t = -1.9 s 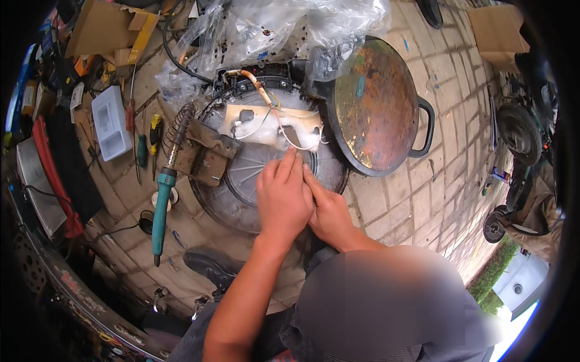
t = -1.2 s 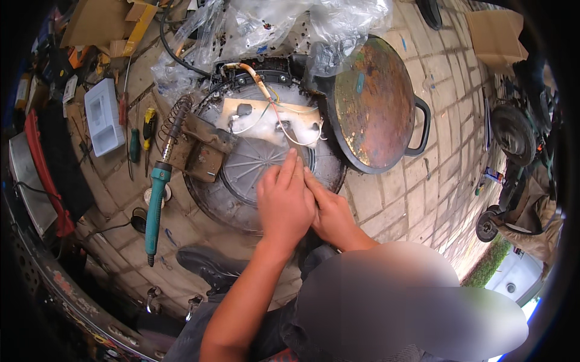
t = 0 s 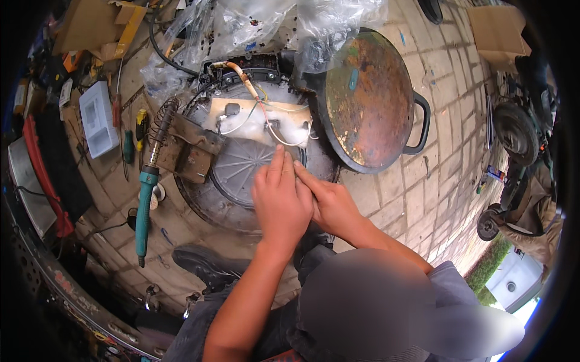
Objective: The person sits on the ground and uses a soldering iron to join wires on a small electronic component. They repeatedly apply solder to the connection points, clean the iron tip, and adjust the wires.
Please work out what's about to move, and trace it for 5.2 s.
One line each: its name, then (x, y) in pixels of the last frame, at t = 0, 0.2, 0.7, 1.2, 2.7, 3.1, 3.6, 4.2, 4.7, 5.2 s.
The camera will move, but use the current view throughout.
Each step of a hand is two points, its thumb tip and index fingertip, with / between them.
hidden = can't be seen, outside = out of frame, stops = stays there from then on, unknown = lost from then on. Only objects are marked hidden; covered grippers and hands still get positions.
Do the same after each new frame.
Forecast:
flat metal file: (280, 143) (281, 143) (284, 145) (284, 144) (292, 156) (289, 145) (283, 140) (318, 145) stops
left hand: (299, 184)/(287, 157) (300, 183)/(288, 157) (302, 180)/(289, 155) (302, 182)/(292, 157) (313, 191)/(303, 165) (311, 185)/(297, 158) (308, 179)/(296, 151) (311, 174)/(300, 142) (312, 173)/(301, 141) (307, 172)/(294, 140)
right hand: (302, 193)/(296, 163) (303, 193)/(298, 161) (309, 196)/(301, 164) (309, 195)/(302, 166) (318, 205)/(309, 174) (316, 196)/(308, 168) (320, 189)/(308, 160) (353, 163)/(322, 145) stops

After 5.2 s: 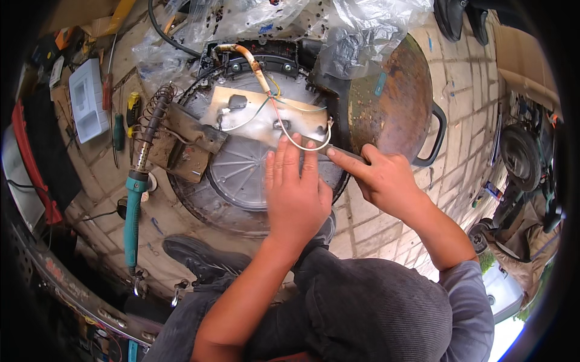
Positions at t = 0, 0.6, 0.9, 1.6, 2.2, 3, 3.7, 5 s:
teal-handled soldering iron: (137, 182) (137, 182) (137, 182) (137, 182) (137, 182) (137, 182) (137, 261) (273, 277)
flat metal file: (330, 150) (324, 147) (323, 148) (324, 151) (373, 223) hidden hidden hidden
small round flux tin: (121, 209) (121, 209) (121, 209) (121, 209) (121, 209) (121, 209) (121, 209) (228, 206)
left hand: (312, 176)/(303, 140) (309, 173)/(298, 138) (313, 177)/(305, 141) (315, 177)/(309, 143) (299, 182)/(295, 157) (224, 181)/(228, 191) (161, 181)/(135, 183) (243, 203)/(211, 176)
right hand: (360, 174)/(332, 154) (351, 172)/(320, 148) (353, 173)/(323, 150) (354, 176)/(330, 153) (370, 240)/(374, 233) (266, 234)/(244, 222) (180, 291)/(168, 285) (284, 297)/(293, 294)

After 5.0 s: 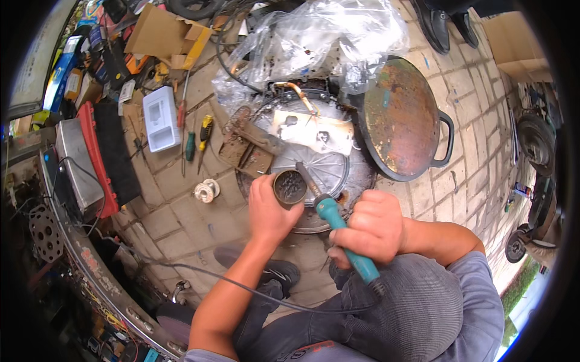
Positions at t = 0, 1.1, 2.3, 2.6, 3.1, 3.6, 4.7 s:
teal-handled soldering iron: (325, 205) (347, 188) (344, 192) (345, 192) (345, 194) (339, 197) (345, 192)
small round flux tin: (289, 186) (304, 170) (310, 160) (313, 155) (316, 149) (314, 149) (259, 198)
left hand: (297, 200)/(273, 175) (312, 185)/(285, 163) (313, 177)/(290, 151) (315, 173)/(292, 146) (313, 169)/(295, 137) (298, 169)/(298, 134) (260, 221)/(239, 189)
right hand: (332, 246)/(339, 234) (344, 228)/(350, 216) (350, 233)/(349, 226) (349, 235)/(348, 226) (347, 237)/(345, 225) (346, 238)/(342, 228) (351, 233)/(352, 227)

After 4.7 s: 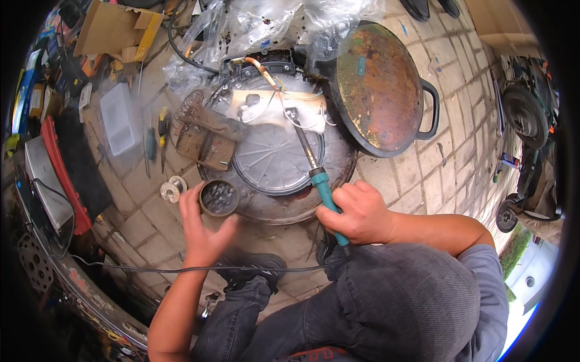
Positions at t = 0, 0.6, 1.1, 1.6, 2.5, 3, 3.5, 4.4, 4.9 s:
teal-handled soldering iron: (318, 177) (315, 183) (313, 189) (310, 202) (301, 191) (303, 189) (303, 190) stops
small round flux tin: (218, 197) (167, 224) stops
left hand: (229, 219)/(200, 187) (179, 229)/(155, 225) (275, 297)/(274, 283) (308, 206)/(312, 211) (306, 196)/(296, 197) (306, 192)/(298, 194) (307, 192)/(298, 194) (313, 190)/(304, 193) (312, 191)/(302, 193)
right hand: (331, 222)/(331, 216) (329, 220)/(322, 214) (325, 225)/(318, 219) (324, 243)/(311, 229) (301, 211)/(298, 213) (302, 206)/(300, 210) (303, 205)/(300, 210) (309, 203)/(305, 208) (308, 203)/(305, 208)

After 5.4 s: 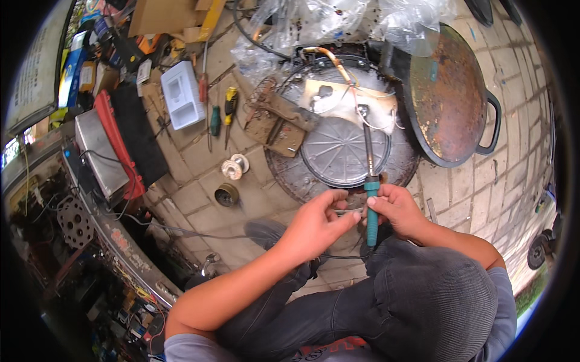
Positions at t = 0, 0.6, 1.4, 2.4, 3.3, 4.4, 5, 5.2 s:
teal-handled soldering iron: (372, 184) (374, 180) (350, 208) (188, 220) (202, 231) (263, 218) (317, 173) (319, 172)
green-handled screwdriver: (215, 132) (215, 132) (215, 132) (216, 126) (233, 204) (411, 192) (397, 144) (395, 143)
left hand: (354, 216)/(343, 197) (257, 206)/(245, 181) (349, 216)/(354, 210) (184, 225)/(192, 215) (202, 233)/(209, 227) (264, 221)/(269, 223) (320, 181)/(322, 176) (322, 179)/(325, 175)
right hand: (370, 199)/(366, 201) (372, 193)/(369, 197) (346, 223)/(345, 222) (216, 123)/(214, 119) (252, 212)/(234, 207) (420, 200)/(419, 185) (402, 163)/(406, 150) (401, 162)/(402, 149)

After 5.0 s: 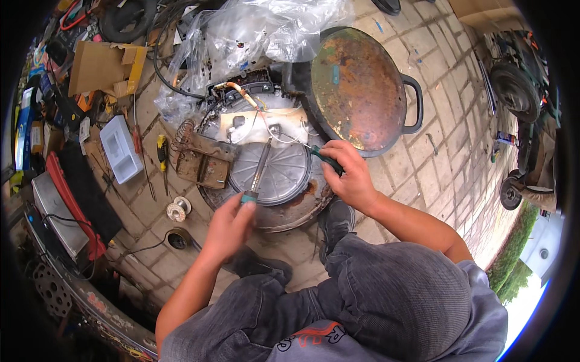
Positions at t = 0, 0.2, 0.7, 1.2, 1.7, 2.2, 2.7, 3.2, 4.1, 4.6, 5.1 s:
green-handled screwdriver: (315, 151) (314, 150) (315, 150) (315, 152) (324, 162) (335, 181) stops
left hand: (253, 204)/(256, 199) (255, 202)/(258, 197) (258, 199)/(261, 199) stops
right hand: (326, 166)/(324, 153) (324, 166)/(321, 154) (325, 167)/(320, 154) (325, 169)/(319, 157) (333, 179)/(331, 166) (344, 195)/(343, 182) stops

